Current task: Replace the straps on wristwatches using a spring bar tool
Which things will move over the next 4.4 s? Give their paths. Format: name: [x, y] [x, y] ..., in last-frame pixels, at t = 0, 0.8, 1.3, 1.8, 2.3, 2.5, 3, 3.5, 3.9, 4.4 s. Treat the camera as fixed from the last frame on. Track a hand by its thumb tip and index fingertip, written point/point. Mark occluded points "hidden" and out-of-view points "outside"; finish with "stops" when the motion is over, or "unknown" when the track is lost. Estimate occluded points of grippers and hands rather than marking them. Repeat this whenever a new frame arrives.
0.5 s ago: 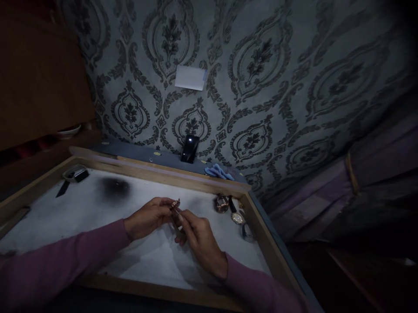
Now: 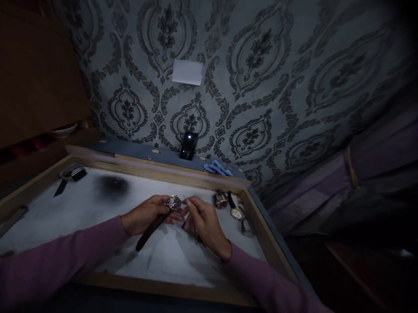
thin metal spring bar tool: [185, 202] [182, 202] [184, 206] [190, 202] [196, 200] [203, 199] [195, 205] [186, 212] [183, 216] [182, 214]
right hand: [185, 200]/[182, 211] [183, 201]/[175, 207] [182, 206]/[178, 216] [188, 202]/[186, 214] [196, 200]/[190, 209] [195, 204]/[186, 209] [195, 207]/[184, 209] [189, 212]/[185, 224] [183, 218]/[181, 231] [184, 218]/[175, 222]

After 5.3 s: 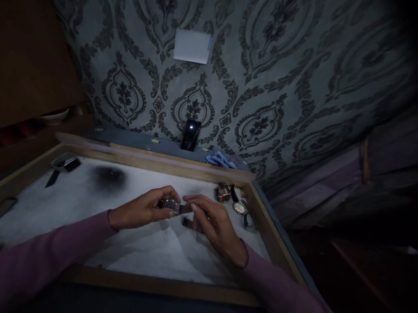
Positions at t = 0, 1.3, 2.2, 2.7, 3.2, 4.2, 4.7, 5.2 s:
thin metal spring bar tool: [195, 207] [185, 205] [181, 212] stops
right hand: [192, 205]/[182, 210] [186, 209]/[180, 219] [182, 213]/[180, 228] [181, 213]/[179, 229] [182, 212]/[178, 227] [189, 218]/[178, 221] [192, 219]/[177, 212] [188, 214]/[176, 212]

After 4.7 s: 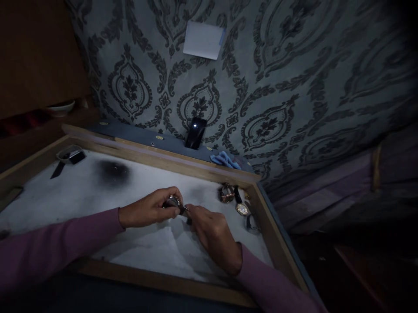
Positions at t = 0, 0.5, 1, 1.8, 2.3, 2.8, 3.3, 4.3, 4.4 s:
right hand: [196, 218]/[181, 210] [192, 213]/[180, 209] [192, 213]/[181, 209] [188, 212]/[178, 218] [190, 210]/[186, 220] [190, 212]/[185, 220] [187, 211]/[182, 222] stops

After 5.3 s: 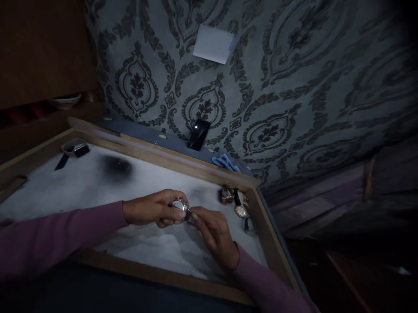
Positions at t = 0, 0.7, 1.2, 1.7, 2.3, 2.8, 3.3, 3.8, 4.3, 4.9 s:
right hand: [193, 215]/[183, 219] [192, 212]/[184, 222] [191, 217]/[185, 225] [193, 215]/[187, 223] [193, 213]/[188, 222] [193, 213]/[188, 222] [193, 212]/[192, 226] [195, 213]/[194, 226] [194, 215]/[190, 223] [193, 209]/[191, 223]

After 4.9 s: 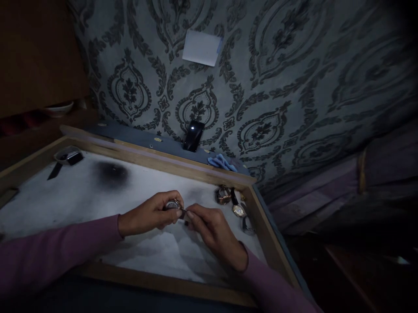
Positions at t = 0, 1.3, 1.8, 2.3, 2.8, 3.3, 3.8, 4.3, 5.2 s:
silver watch with brown strap: [173, 207] [173, 205] [173, 205] [173, 204] [173, 204] [174, 204] [182, 197] stops
thin metal spring bar tool: [185, 211] [186, 208] [187, 210] [187, 209] [187, 208] [187, 208] [194, 201] stops
left hand: [187, 213]/[180, 213] [188, 211]/[180, 210] [187, 212]/[180, 210] [187, 211]/[181, 210] [188, 211]/[181, 210] [188, 209]/[182, 208] [195, 204]/[189, 202] stops
right hand: [187, 212]/[186, 226] [188, 210]/[184, 223] [188, 210]/[186, 226] [190, 212]/[183, 222] [191, 212]/[183, 218] [191, 210]/[185, 220] [199, 206]/[191, 206] [199, 206]/[190, 204] [198, 206]/[190, 214]

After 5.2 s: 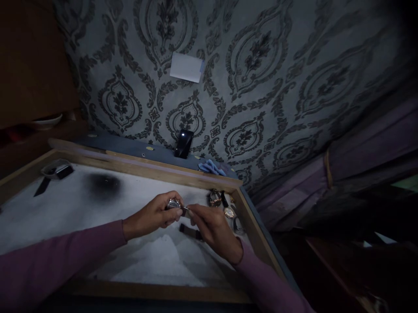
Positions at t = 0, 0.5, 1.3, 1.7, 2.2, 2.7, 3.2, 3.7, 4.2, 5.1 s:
silver watch with brown strap: [174, 205] [174, 205] [173, 206] [173, 206] [174, 206] [172, 210] [173, 209] [172, 213] stops
thin metal spring bar tool: [187, 209] [186, 208] [186, 210] [186, 209] [186, 210] [183, 214] [183, 214] [182, 220] stops
left hand: [188, 210]/[182, 209] [188, 210]/[181, 209] [186, 211]/[180, 210] [186, 209]/[181, 209] [185, 212]/[180, 211] [183, 215]/[179, 214] [183, 217]/[180, 215] [181, 222]/[177, 221] stops
right hand: [191, 211]/[184, 219] [190, 211]/[186, 222] [189, 211]/[185, 223] [189, 210]/[188, 225] [188, 212]/[192, 229] [187, 217]/[189, 231] [184, 215]/[185, 231] [182, 220]/[185, 234] [181, 218]/[185, 234] [185, 223]/[188, 237]

